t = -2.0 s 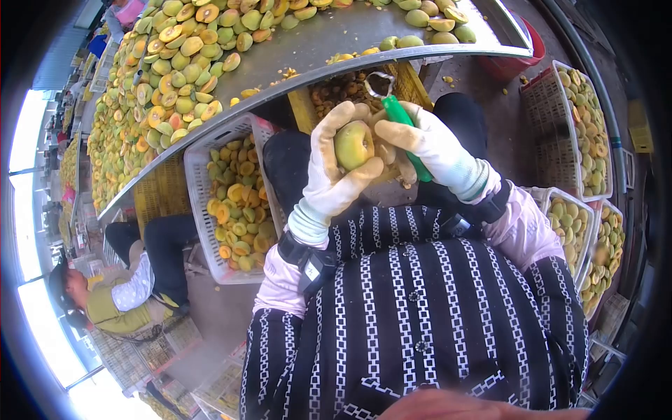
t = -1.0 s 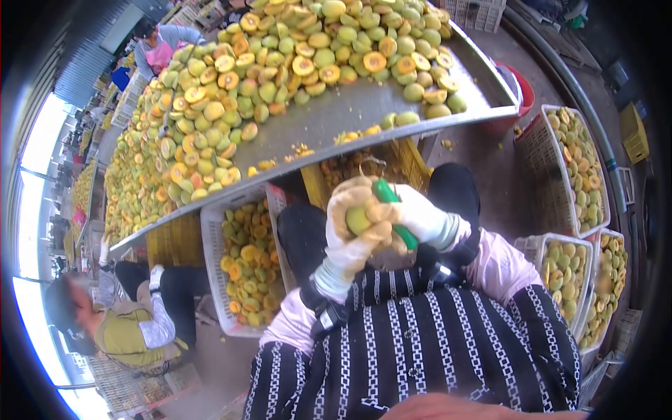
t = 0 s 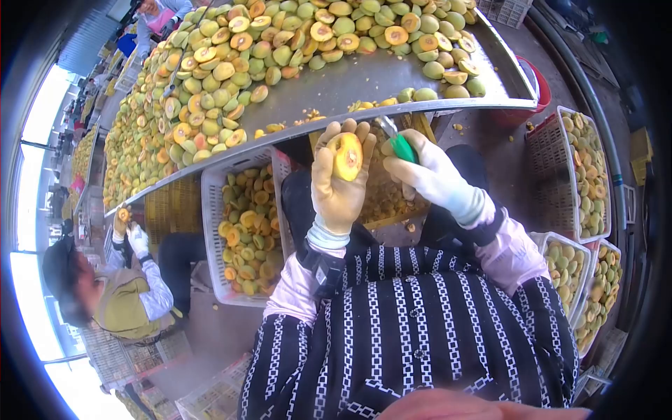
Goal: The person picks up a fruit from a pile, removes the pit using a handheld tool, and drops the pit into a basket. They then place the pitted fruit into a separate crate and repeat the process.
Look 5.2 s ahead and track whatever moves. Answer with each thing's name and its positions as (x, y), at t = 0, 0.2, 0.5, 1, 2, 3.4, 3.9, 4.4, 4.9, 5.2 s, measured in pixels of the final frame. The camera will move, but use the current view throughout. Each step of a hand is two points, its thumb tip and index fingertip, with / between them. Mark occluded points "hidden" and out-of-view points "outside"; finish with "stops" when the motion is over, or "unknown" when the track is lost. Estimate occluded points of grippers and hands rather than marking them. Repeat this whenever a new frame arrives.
green-handled pitting tool: (400, 146) (394, 178) (388, 188) (382, 199) (372, 169) (372, 193) (371, 207) (370, 203) (360, 196) (362, 199)
yellow-green peach half: (348, 156) (351, 171) (352, 179) (351, 182) (356, 173) (344, 188) (346, 194) (352, 189) (341, 184) (344, 185)
left hand: (318, 152)/(333, 124) (325, 164)/(345, 141) (333, 165)/(356, 146) (354, 167)/(352, 152) (359, 155)/(361, 142) (318, 172)/(345, 153) (314, 170)/(350, 168) (329, 157)/(361, 165) (316, 159)/(349, 162) (320, 156)/(350, 160)
right hand: (387, 164)/(389, 155) (384, 194)/(391, 173) (392, 197)/(397, 184) (379, 213)/(387, 198) (366, 181)/(368, 158) (388, 208)/(386, 195) (372, 225)/(374, 205) (375, 227)/(375, 212) (366, 220)/(366, 210) (368, 230)/(371, 228)

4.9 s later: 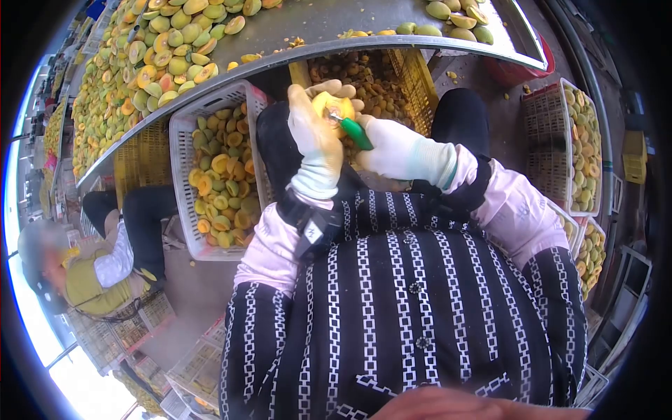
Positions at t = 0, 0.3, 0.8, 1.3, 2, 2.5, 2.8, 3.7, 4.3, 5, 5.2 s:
green-handled pitting tool: (353, 130) (359, 132) (359, 137) (367, 116) (391, 122) (419, 158) (410, 146) (396, 87) (392, 82) (421, 75) (451, 105)
yellow-green peach half: (332, 113) (335, 116) (341, 120) (327, 106) (363, 125) (383, 160) (377, 142) hidden hidden hidden hidden
yellow peach half with reddish center: hidden hidden hidden hidden hidden hidden hidden hidden outside (331, 45) (370, 98)
left hand: (302, 83)/(341, 89) (307, 80)/(343, 87) (308, 92)/(338, 91) (293, 94)/(314, 84) (359, 104)/(360, 99) (374, 128)/(397, 118) (372, 110)/(380, 97) (229, 93)/(225, 86) outside (299, 34)/(332, 24) (328, 64)/(372, 63)
right hand: (360, 158)/(360, 147) (365, 169)/(368, 167) (364, 165)/(374, 151) (353, 142)/(364, 152) (383, 134)/(384, 138) (413, 157)/(406, 191) (402, 143)/(391, 159) (400, 101)/(403, 98) (403, 89)/(405, 88) (422, 93)/(418, 66) (449, 120)/(450, 76)

